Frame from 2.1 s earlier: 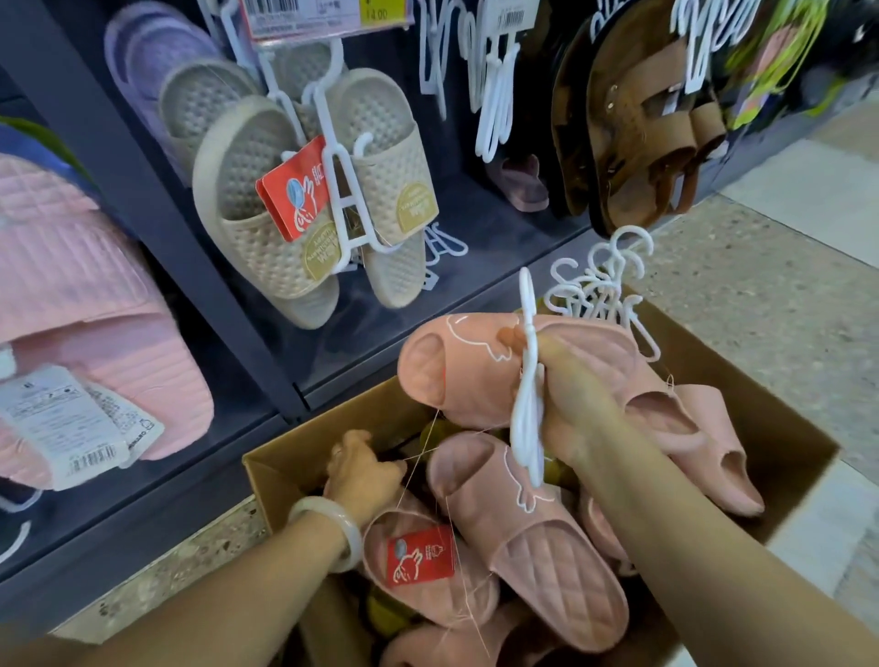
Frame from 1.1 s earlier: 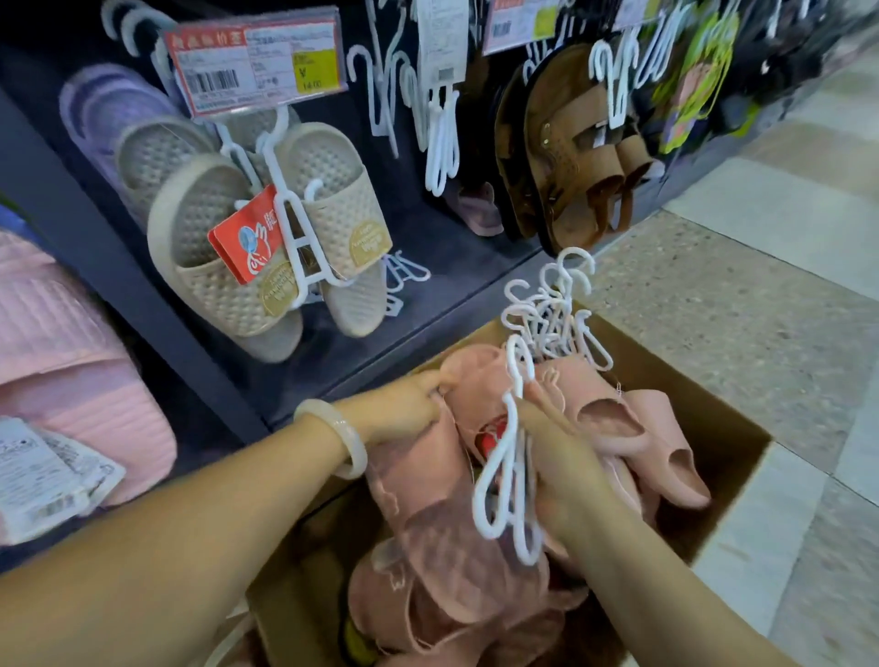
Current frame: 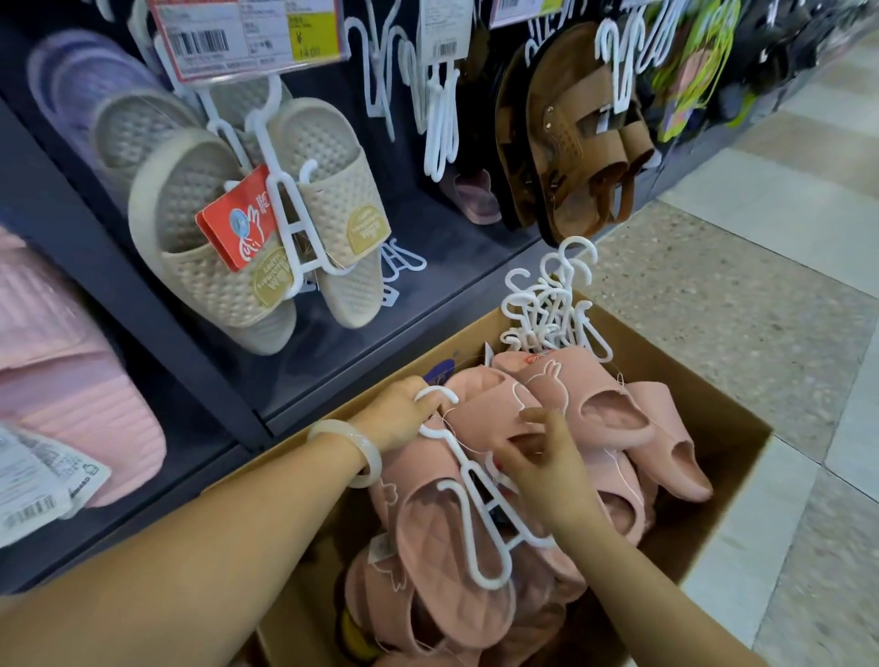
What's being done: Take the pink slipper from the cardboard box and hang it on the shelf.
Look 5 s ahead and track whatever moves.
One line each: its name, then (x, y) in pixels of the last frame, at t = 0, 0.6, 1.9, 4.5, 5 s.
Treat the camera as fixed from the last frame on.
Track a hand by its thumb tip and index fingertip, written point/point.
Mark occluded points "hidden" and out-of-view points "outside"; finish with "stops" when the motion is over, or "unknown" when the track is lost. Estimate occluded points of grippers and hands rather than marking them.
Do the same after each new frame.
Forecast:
pink slipper: (439, 536) (428, 526) (426, 512) hidden hidden
pink slipper: (505, 433) (513, 448) (529, 447) hidden hidden
white plastic slipper hanger: (474, 488) (464, 461) (473, 445) hidden hidden
left hand: (441, 389)/(437, 407) (426, 357)/(426, 374) (425, 317)/(450, 346) unknown
right hand: (493, 436)/(512, 414) (519, 422)/(521, 411) (423, 335)/(441, 344) unknown

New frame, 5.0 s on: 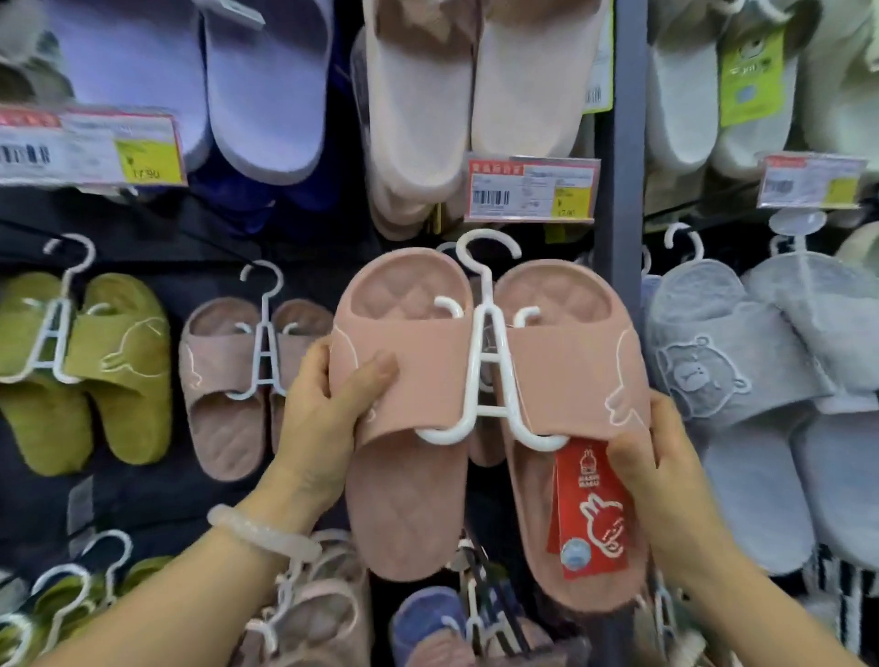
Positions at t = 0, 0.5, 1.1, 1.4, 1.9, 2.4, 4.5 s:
pink slipper: (405, 406) (414, 402) (419, 406) (418, 401) (406, 392) (409, 381) hidden
pink slipper: (570, 419) (586, 426) (594, 431) (558, 406) (520, 376) (520, 366) hidden
white plastic slipper hanger: (488, 351) (502, 367) (507, 374) (488, 343) (463, 343) (467, 342) hidden
left hand: (406, 370)/(382, 329) (390, 362)/(366, 319) (409, 374)/(355, 331) (406, 345)/(361, 335) (388, 349)/(363, 321) (449, 398)/(379, 321) outside
right hand: (597, 461)/(598, 395) (603, 490)/(623, 416) (601, 507)/(630, 431) (564, 424)/(582, 397) (518, 399)/(554, 362) (482, 411)/(543, 344) outside

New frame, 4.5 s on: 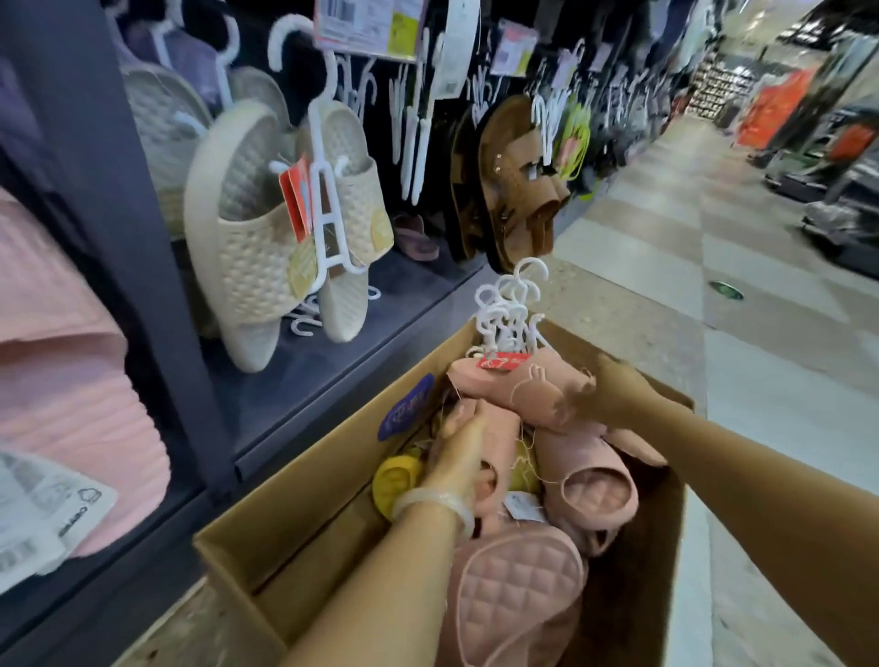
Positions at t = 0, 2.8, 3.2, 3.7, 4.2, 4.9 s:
pink slipper: (490, 447) hidden (485, 511) (522, 504) (520, 521) (525, 519)
pink slipper: (529, 386) (561, 430) stops
white plastic slipper hanger: hidden hidden (508, 339) (540, 272) (531, 468) (523, 438)

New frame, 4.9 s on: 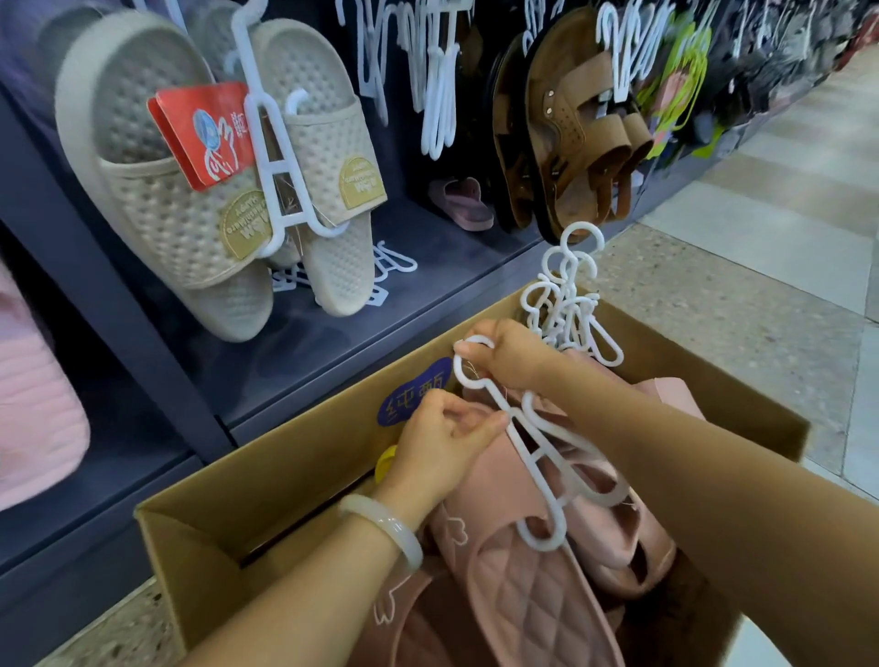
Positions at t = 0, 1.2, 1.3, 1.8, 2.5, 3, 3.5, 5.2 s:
pink slipper: (515, 550) (469, 552) (467, 546) (424, 526) (471, 540) (410, 511) (395, 531) hidden
pink slipper: (584, 454) (552, 416) (554, 416) (570, 458) (651, 517) (616, 511) (569, 530) hidden
white plastic slipper hanger: (536, 447) (501, 464) (496, 457) (455, 432) (536, 462) (511, 467) (478, 502) hidden
left hand: (511, 414)/(477, 414) (441, 381)/(451, 403) (427, 372)/(444, 395) (383, 319)/(404, 345) (520, 317)/(532, 347) (452, 420)/(437, 400) (389, 406)/(387, 447) unknown
right hand: (453, 343)/(465, 360) (556, 394)/(560, 370) (566, 403)/(568, 379) (608, 475)/(601, 435) (492, 277)/(492, 309) (496, 307)/(495, 339) (576, 579)/(539, 559) unknown

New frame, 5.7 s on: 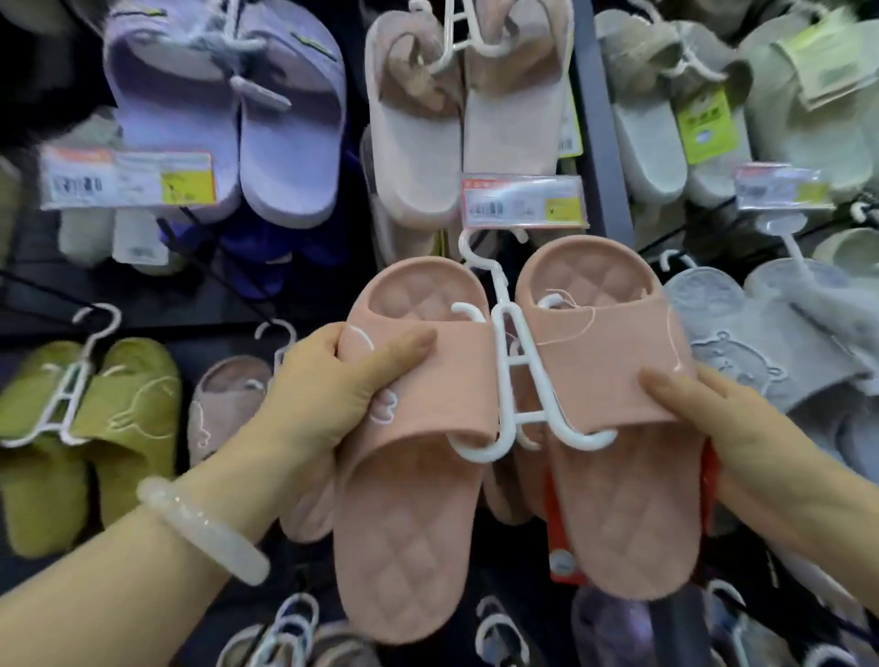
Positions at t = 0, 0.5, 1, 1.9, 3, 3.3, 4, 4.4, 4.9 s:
pink slipper: (412, 433) (427, 437) (444, 427) hidden hidden hidden hidden hidden hidden
pink slipper: (611, 406) (583, 416) (571, 415) hidden hidden hidden hidden hidden hidden
white plastic slipper hanger: (515, 358) (502, 370) (514, 373) hidden hidden hidden hidden hidden hidden
left hand: (429, 331)/(384, 356) (429, 344)/(364, 339) (523, 422)/(421, 321) unknown
right hand: (673, 415)/(606, 370) (595, 398)/(621, 366) (593, 440)/(629, 354) outside unknown

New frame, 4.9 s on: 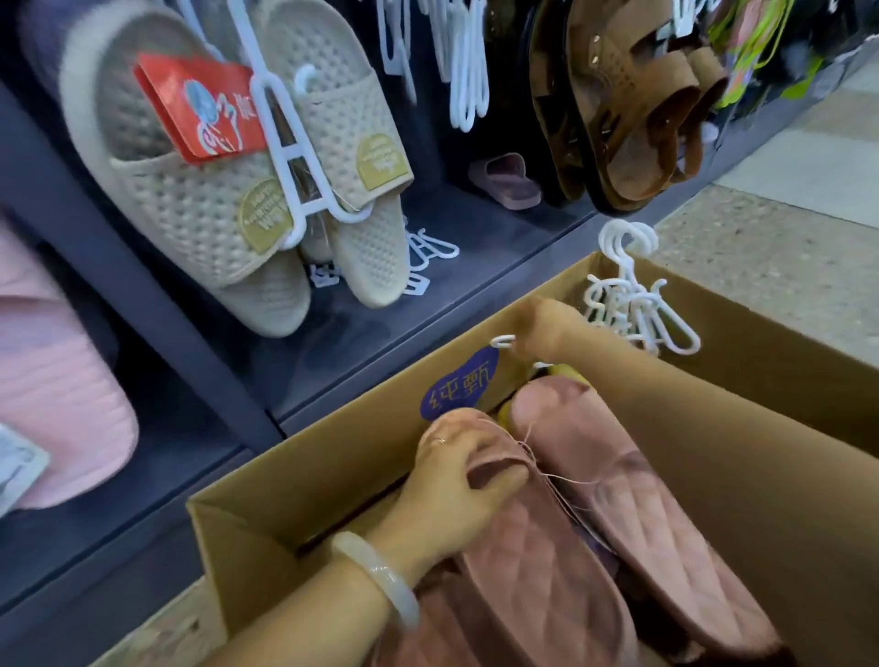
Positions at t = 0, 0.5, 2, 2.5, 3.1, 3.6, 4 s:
pink slipper: (529, 557) (520, 550) (516, 598) (515, 623) (501, 622) (469, 623) (457, 615)
pink slipper: (632, 509) (632, 509) (663, 520) (625, 487) (628, 493) (633, 511) (628, 522)
narrow white plastic hanger: (522, 347) (550, 285) (536, 455) (553, 488) (549, 503) (541, 544) (529, 523)
left hand: (542, 468)/(513, 430) (486, 433)/(466, 418) (542, 408)/(537, 418) (560, 395)/(557, 407) (568, 450)/(553, 410) (576, 436)/(584, 437) (539, 397)/(534, 377)
right hand: (509, 340)/(524, 334) (590, 207)/(578, 223) (560, 390)/(581, 419) (585, 342)/(619, 368) (596, 344)/(623, 371) (615, 352)/(622, 370) (592, 361)/(607, 395)

